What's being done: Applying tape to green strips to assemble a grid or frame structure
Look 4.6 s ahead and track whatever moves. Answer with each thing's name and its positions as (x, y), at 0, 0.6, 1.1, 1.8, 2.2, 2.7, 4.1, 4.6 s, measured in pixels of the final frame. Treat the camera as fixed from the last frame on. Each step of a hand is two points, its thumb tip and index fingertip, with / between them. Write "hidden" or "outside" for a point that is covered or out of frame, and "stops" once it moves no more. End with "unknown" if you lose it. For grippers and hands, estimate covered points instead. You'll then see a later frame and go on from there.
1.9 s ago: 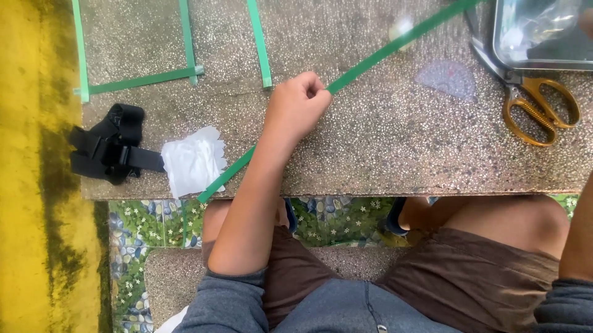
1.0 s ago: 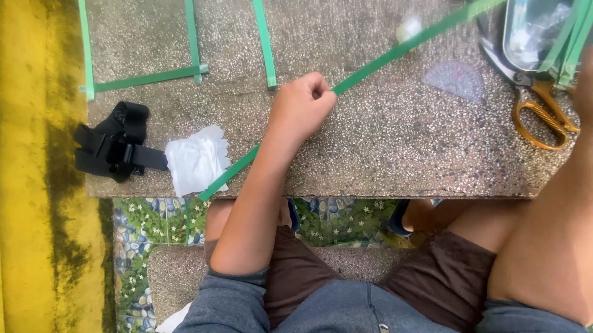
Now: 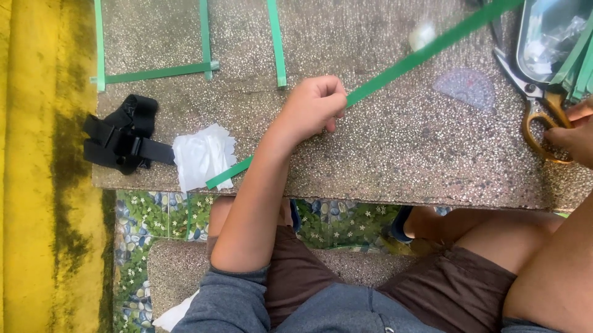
yellow-handled scissors: (541, 104) (530, 123) (483, 115) (458, 127) (416, 130) (434, 132) (398, 130) (401, 127)
green strip: (357, 94) (353, 89) (351, 87) (346, 83) (348, 81) (345, 79) (366, 88) (370, 86)
left hand: (339, 102)/(338, 110) (334, 98)/(332, 107) (334, 96)/(332, 103) (330, 93)/(329, 100) (334, 89)/(337, 97) (334, 86)/(336, 96) (351, 99)/(363, 102) (359, 94)/(369, 97)
right hand: (544, 136)/(561, 120) (545, 154)/(554, 142) (494, 133)/(506, 129) (444, 145)/(462, 151) (404, 141)/(419, 154) (425, 159)/(434, 162) (373, 143)/(401, 150) (379, 140)/(400, 148)

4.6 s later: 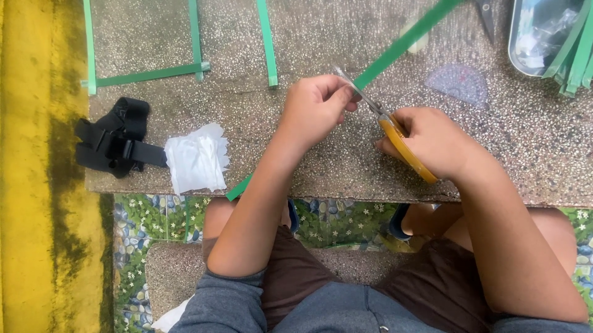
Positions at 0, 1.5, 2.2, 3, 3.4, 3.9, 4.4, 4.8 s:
left hand: (349, 92)/(358, 95) (350, 92)/(363, 100) (355, 93)/(361, 109) (343, 88)/(352, 104) (354, 97)/(361, 107) (356, 99)/(368, 99) (342, 95)/(354, 102) (350, 102)/(361, 106)

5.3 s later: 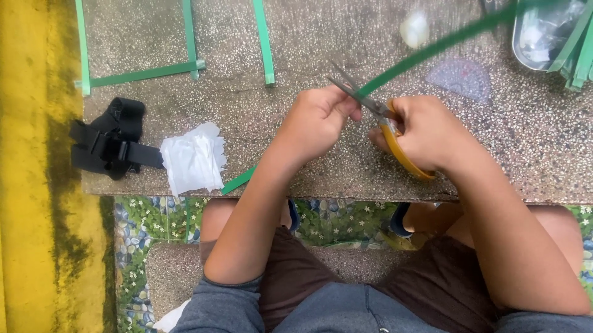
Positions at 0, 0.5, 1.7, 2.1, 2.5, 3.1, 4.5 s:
left hand: (352, 103)/(368, 106) (346, 95)/(354, 118) (359, 105)/(367, 122) (350, 100)/(360, 117) (344, 95)/(352, 119) (348, 101)/(356, 122) (350, 97)/(359, 123)
right hand: (371, 140)/(392, 143) (365, 133)/(393, 140) (370, 139)/(392, 137) (366, 137)/(398, 144) (364, 135)/(396, 146) (365, 137)/(394, 148) (376, 144)/(399, 152)

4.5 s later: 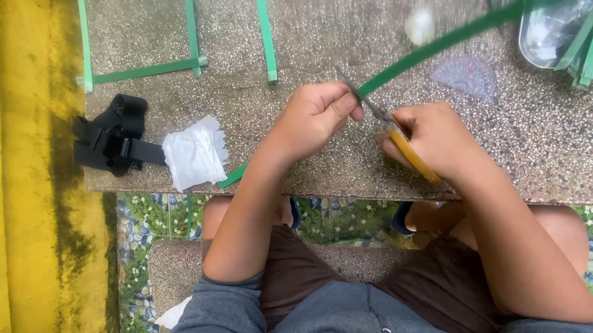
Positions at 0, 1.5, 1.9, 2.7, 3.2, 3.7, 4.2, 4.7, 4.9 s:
yellow-handled scissors: (391, 128) (493, 71) (520, 79) (532, 83) stops
green strip: (364, 90) (296, 129) (313, 129) (351, 119) (372, 104) (334, 98) (302, 91) (333, 92) (338, 95)
green strip: hidden outside outside outside outside outside outside (307, 66) (314, 75)
left hand: (354, 94)/(362, 120) (324, 67)/(341, 67) (292, 53)/(308, 44) (301, 57)/(318, 49) (338, 66)/(349, 62) (318, 62)/(321, 41) (286, 53)/(288, 29) (304, 54)/(306, 31) (315, 54)/(314, 25)
right hand: (380, 142)/(402, 150) (500, 96)/(498, 88) (523, 105)/(539, 99) (365, 141)/(362, 115) (390, 117)/(384, 108) (382, 8)/outside (393, 9)/(384, 14) (380, 126)/(375, 117) (390, 131)/(379, 120)

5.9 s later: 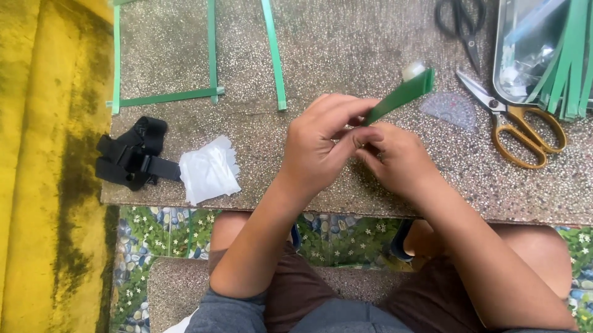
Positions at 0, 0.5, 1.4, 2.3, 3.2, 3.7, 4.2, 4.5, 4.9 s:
green strip: (389, 104) (374, 96) (331, 114) (351, 137) (357, 159) stops
green strip: (393, 100) (377, 93) (362, 89) (391, 102) stops
clear tape roll: (414, 71) (414, 71) (414, 71) (416, 76) (388, 117) (379, 123) (379, 120) (381, 121) (390, 125)
left hand: (374, 130)/(375, 103) (370, 121)/(375, 100) (336, 95)/(332, 80) (353, 119)/(358, 113) (368, 133)/(376, 105) (378, 133)/(379, 121) (375, 132)/(375, 119) (379, 136)/(379, 115) (374, 135)/(382, 119)
right hand: (359, 155)/(355, 144) (354, 156)/(352, 135) (382, 144)/(380, 134) (410, 89)/(429, 85) (389, 125)/(393, 115) (386, 125)/(390, 113) (383, 127)/(388, 113) (389, 123)/(391, 117) (397, 119)/(390, 107)

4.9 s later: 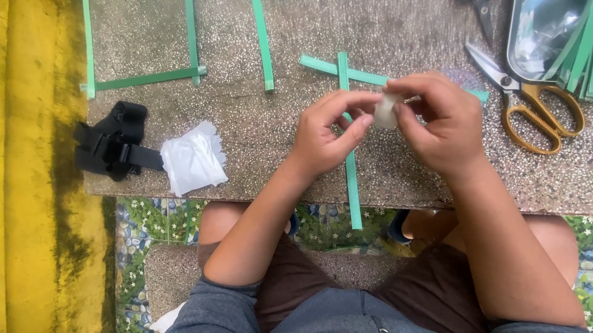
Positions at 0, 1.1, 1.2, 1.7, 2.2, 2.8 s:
clear tape roll: (386, 111) (385, 111) (385, 111) (375, 103) (381, 105) (376, 118)
left hand: (370, 119)/(380, 101) (373, 119)/(378, 111) (373, 118)/(378, 112) (367, 113)/(368, 93) (370, 114)/(378, 93) (368, 114)/(381, 97)
right hand: (396, 101)/(389, 87) (391, 99)/(385, 92) (391, 100)/(386, 93) (376, 115)/(381, 94) (369, 122)/(389, 95) (368, 141)/(389, 110)

